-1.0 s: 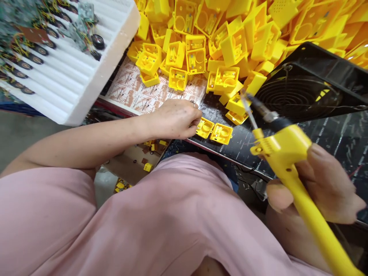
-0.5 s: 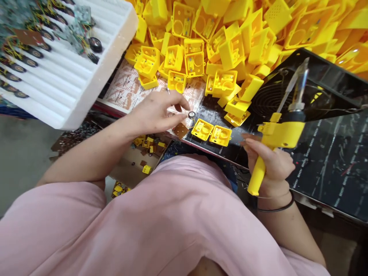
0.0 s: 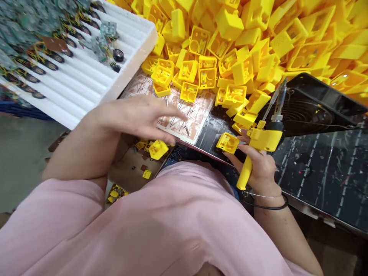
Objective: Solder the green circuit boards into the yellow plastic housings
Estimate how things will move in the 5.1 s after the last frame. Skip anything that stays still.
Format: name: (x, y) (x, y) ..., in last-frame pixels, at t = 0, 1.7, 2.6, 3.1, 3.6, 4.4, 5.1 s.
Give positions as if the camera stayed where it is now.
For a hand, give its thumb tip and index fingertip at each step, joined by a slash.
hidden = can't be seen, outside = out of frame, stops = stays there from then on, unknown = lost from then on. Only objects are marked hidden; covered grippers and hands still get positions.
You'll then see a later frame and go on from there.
yellow soldering gun: (262, 142) (239, 125) (237, 132) (239, 129) (304, 164) (248, 160) (238, 156)
yellow plastic housing: hidden (215, 133) (215, 139) (206, 135) stops
right hand: (226, 152)/(235, 143) (210, 143)/(212, 131) (214, 148)/(217, 136) (207, 148)/(215, 137) outside/(330, 157) (242, 169)/(266, 161) (235, 165)/(246, 173)

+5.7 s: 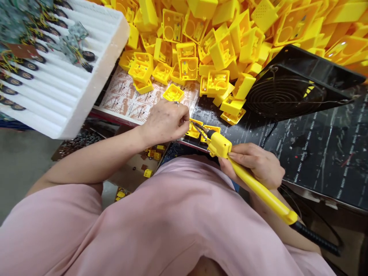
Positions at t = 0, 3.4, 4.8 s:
yellow soldering gun: (221, 146) (242, 124) hidden
green circuit board with wires: (78, 32) (145, 33) hidden
left hand: (184, 120)/(184, 122) (127, 13)/(142, 23) (201, 130)/(198, 134)
right hand: (217, 154)/(228, 160) (212, 143)/(215, 135) unknown

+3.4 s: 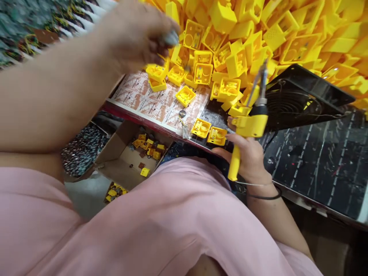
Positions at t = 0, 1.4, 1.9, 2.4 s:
yellow soldering gun: (248, 128) hidden (249, 164) (261, 162)
left hand: (159, 20)/(167, 30) (209, 131)/(204, 135) stops

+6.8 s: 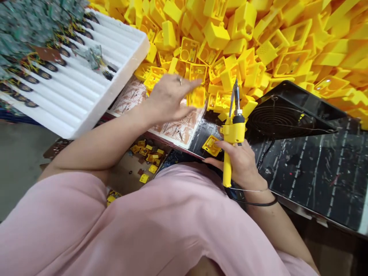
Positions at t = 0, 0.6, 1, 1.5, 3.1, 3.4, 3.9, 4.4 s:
yellow soldering gun: (233, 134) (231, 133) (230, 133) (228, 127) (293, 162) (258, 159) (232, 160) (244, 161)
yellow plastic housing: (212, 146) (215, 144) (213, 145) (215, 144) (220, 144) stops
yellow plastic housing: (197, 97) (202, 137) stops
green circuit board with wires: (94, 57) (89, 50) (56, 16) (180, 128) (169, 105) stops
left hand: (193, 111)/(199, 93) (96, 53)/(104, 45) outside/(66, 2) (185, 121)/(192, 118) (192, 135)/(192, 138) stops

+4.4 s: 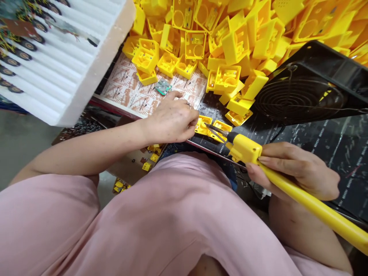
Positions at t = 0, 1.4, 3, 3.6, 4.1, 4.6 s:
yellow soldering gun: (247, 150) (247, 147) (288, 145) (246, 124) (255, 131) (255, 157)
yellow plastic housing: (221, 130) (221, 130) (221, 130) (217, 132) (201, 125) (201, 125)
yellow plastic housing: (203, 125) (203, 125) (203, 125) (203, 125) (183, 116) hidden
green circuit board with wires: (163, 87) (163, 87) (166, 88) (153, 90) hidden hidden
left hand: (191, 124)/(188, 127) (191, 119)/(192, 122) (169, 79)/(176, 80) (168, 91)/(168, 92) (182, 105)/(183, 108) (190, 117)/(189, 122)
right hand: (245, 161)/(253, 162) (245, 155)/(265, 144) (251, 163)/(268, 146) (215, 139)/(217, 131) (227, 157)/(236, 136) (257, 165)/(269, 146)

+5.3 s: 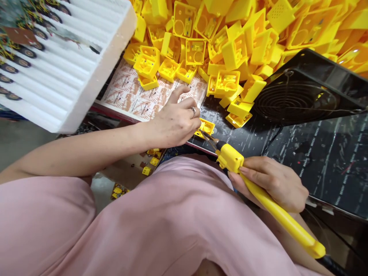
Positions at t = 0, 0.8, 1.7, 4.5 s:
yellow soldering gun: (231, 159) (253, 159) (252, 151) (283, 131)
yellow plastic housing: (205, 129) (205, 129) (205, 129) (196, 124)
left hand: (198, 121)/(190, 130) (198, 124)/(189, 131) (190, 124)/(190, 125) (197, 134)/(216, 102)
right hand: (230, 166)/(237, 174) (252, 176)/(252, 177) (248, 159)/(277, 148) (242, 150)/(250, 135)

